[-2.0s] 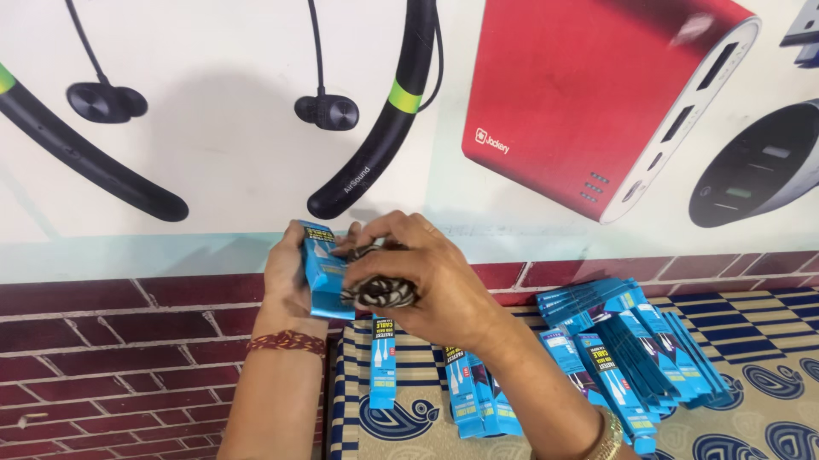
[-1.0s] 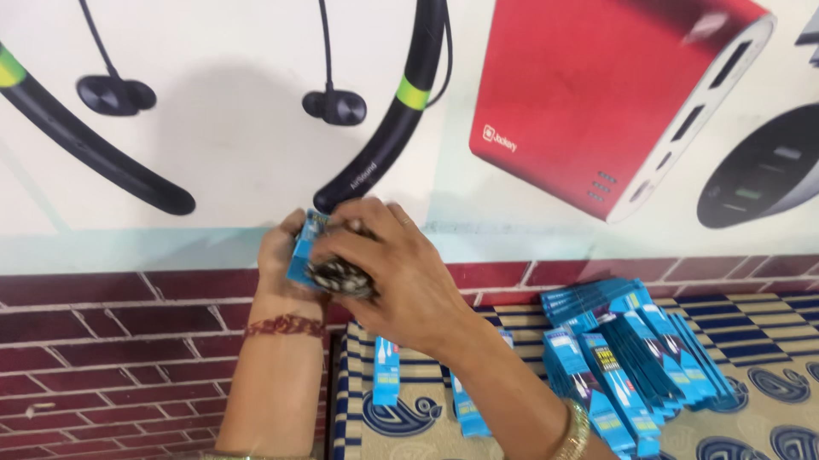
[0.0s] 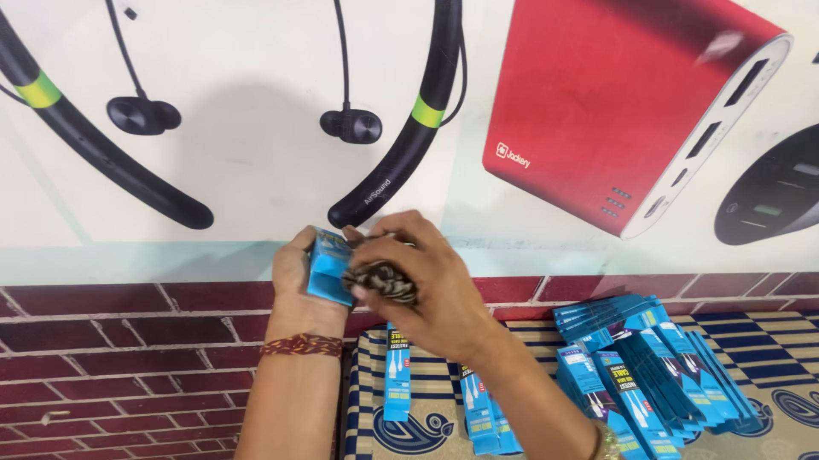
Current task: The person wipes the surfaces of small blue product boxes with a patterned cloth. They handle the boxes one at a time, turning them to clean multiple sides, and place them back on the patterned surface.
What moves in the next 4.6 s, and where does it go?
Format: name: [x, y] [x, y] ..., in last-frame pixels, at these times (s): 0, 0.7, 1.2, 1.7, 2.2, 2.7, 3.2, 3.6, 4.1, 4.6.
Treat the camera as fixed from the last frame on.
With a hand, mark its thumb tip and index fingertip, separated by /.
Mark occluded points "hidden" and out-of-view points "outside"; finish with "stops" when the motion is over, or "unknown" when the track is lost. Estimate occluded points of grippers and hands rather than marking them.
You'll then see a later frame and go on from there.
brown and white patterned cloth: [380, 280] [362, 274] [366, 274] [371, 262] [366, 252] [391, 245] [413, 148] [385, 253] [406, 157] [359, 292]
blue cable box: [330, 267] [337, 284] [331, 265] [339, 274] [340, 275] [351, 242] [395, 258] [368, 230] [389, 257] [363, 235]
left hand: [310, 225]/[336, 226] [327, 228]/[353, 220] [320, 227]/[351, 217] [326, 230]/[356, 215] [326, 218]/[357, 209] [323, 207]/[351, 213] [393, 212]/[400, 191] [353, 208]/[372, 211] [374, 203]/[403, 190] [338, 212]/[365, 204]
right hand: [353, 294]/[353, 258] [354, 283]/[350, 248] [361, 294]/[349, 253] [357, 274]/[352, 240] [344, 266]/[349, 229] [360, 264]/[366, 228] [394, 160]/[405, 137] [371, 270]/[371, 242] [391, 176]/[400, 147] [363, 305]/[345, 269]

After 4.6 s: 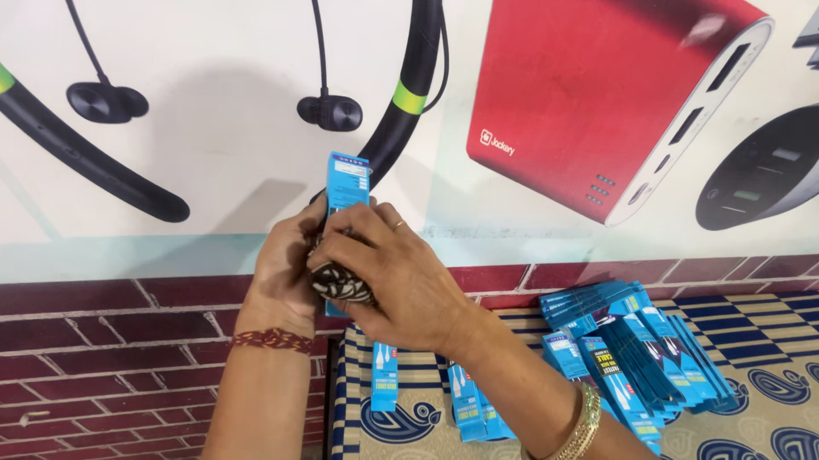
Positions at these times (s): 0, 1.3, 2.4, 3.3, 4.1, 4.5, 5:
brown and white patterned cloth: [339, 281] [380, 190] [366, 249] [395, 254] [413, 223] [452, 217] [410, 287]
blue cable box: [346, 224] [366, 264] [368, 267] [370, 257] [393, 301] [391, 294] [399, 321]
left hand: [319, 201]/[347, 192] [352, 193]/[381, 183] [352, 214]/[373, 216] [333, 203]/[361, 195] [381, 231]/[404, 233] [387, 256]/[397, 242] [383, 297]/[380, 284]
right hand: [344, 294]/[324, 258] [363, 196]/[366, 167] [352, 272]/[354, 242] [391, 292]/[370, 258] [406, 243]/[399, 210] [439, 235]/[447, 201] [409, 304]/[407, 275]

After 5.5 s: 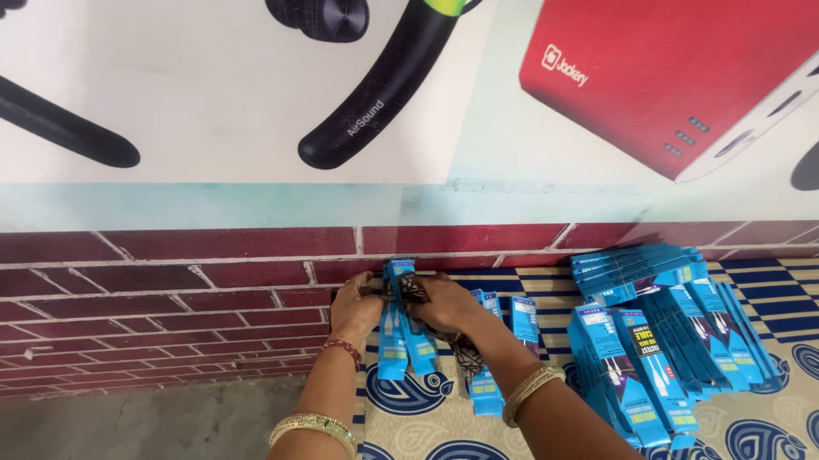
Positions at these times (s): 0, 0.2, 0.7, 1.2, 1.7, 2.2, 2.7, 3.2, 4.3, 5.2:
brown and white patterned cloth: [416, 294] [422, 304] [423, 319] [416, 312] [439, 285] [460, 315] [470, 290] [432, 224] [438, 181] [414, 236]
blue cable box: [411, 319] [407, 318] [399, 320] [395, 322] [397, 319] [398, 335] [399, 333] [390, 379] stops
blue cable box: [482, 373] [482, 373] [482, 373] [482, 373] [482, 373] [483, 371] [498, 364] [432, 266] [409, 278] [389, 212]
left hand: [377, 302]/[366, 274] [379, 301]/[370, 279] [375, 306]/[375, 284] [379, 304]/[377, 273] [382, 297]/[377, 266] [431, 295]/[421, 267] [416, 283]/[407, 262] [417, 231]/[450, 231] [397, 213]/[433, 211] [367, 173]/[399, 164]
right hand: [408, 309]/[411, 286] [404, 301]/[415, 270] [400, 299]/[412, 276] [395, 296]/[413, 270] [426, 283]/[430, 267] [457, 336]/[463, 293] [464, 313]/[477, 277] [434, 235]/[450, 188] [424, 199]/[438, 142] [403, 270]/[376, 224]

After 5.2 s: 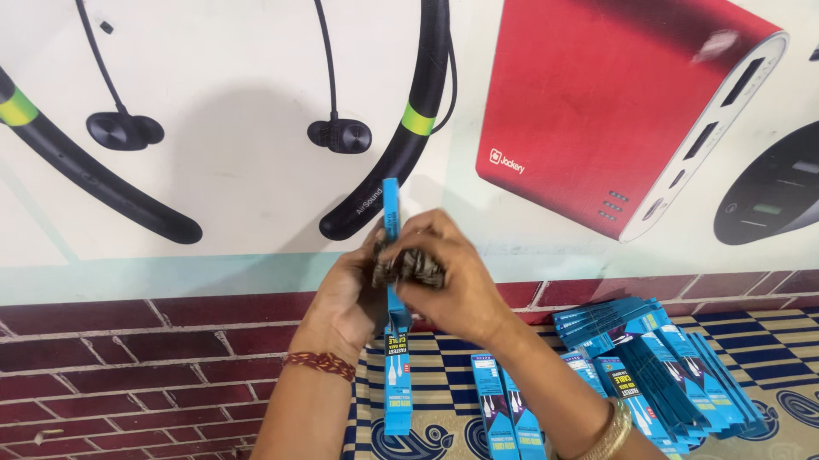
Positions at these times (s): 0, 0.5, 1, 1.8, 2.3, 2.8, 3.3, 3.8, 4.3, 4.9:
brown and white patterned cloth: [409, 266] [411, 195] [393, 236] [388, 233] [380, 288] [395, 231] [390, 225] [391, 236] [390, 292] [386, 277]
blue cable box: [393, 250] [402, 265] [383, 262] [380, 269] [369, 268] [382, 266] [383, 264] [384, 279] [373, 281] [368, 278]
left hand: [377, 229]/[399, 223] [390, 238]/[408, 218] [375, 235]/[397, 240] [366, 242]/[388, 247] [355, 244]/[378, 239] [352, 229]/[385, 232] [360, 223]/[377, 229] [362, 234]/[391, 229] [364, 224]/[386, 235] [350, 231]/[375, 238]
right hand: [403, 289]/[385, 258] [408, 222]/[405, 186] [389, 260]/[377, 225] [382, 257]/[376, 225] [381, 316]/[373, 289] [384, 262]/[376, 231] [386, 252]/[387, 230] [384, 260]/[385, 232] [389, 330]/[380, 296] [387, 307]/[385, 283]

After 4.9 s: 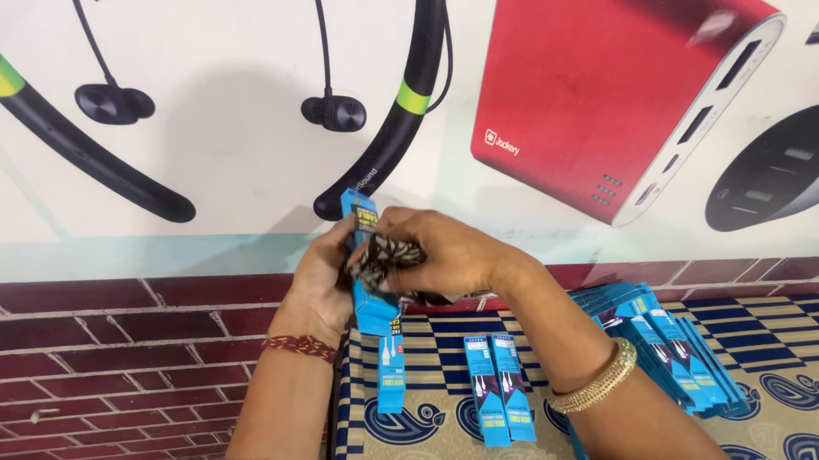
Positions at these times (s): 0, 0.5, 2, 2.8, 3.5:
brown and white patterned cloth: [385, 257] [393, 273] [401, 200] [372, 269] [371, 265]
blue cable box: [367, 259] [342, 259] [373, 259] [356, 242] [349, 252]
left hand: [349, 214]/[374, 220] [315, 230]/[351, 231] [359, 219]/[381, 215] [344, 212]/[369, 213] [322, 216]/[354, 207]
right hand: [386, 286]/[384, 263] [396, 308]/[345, 285] [395, 225]/[381, 195] [368, 300]/[333, 270] [366, 301]/[350, 262]

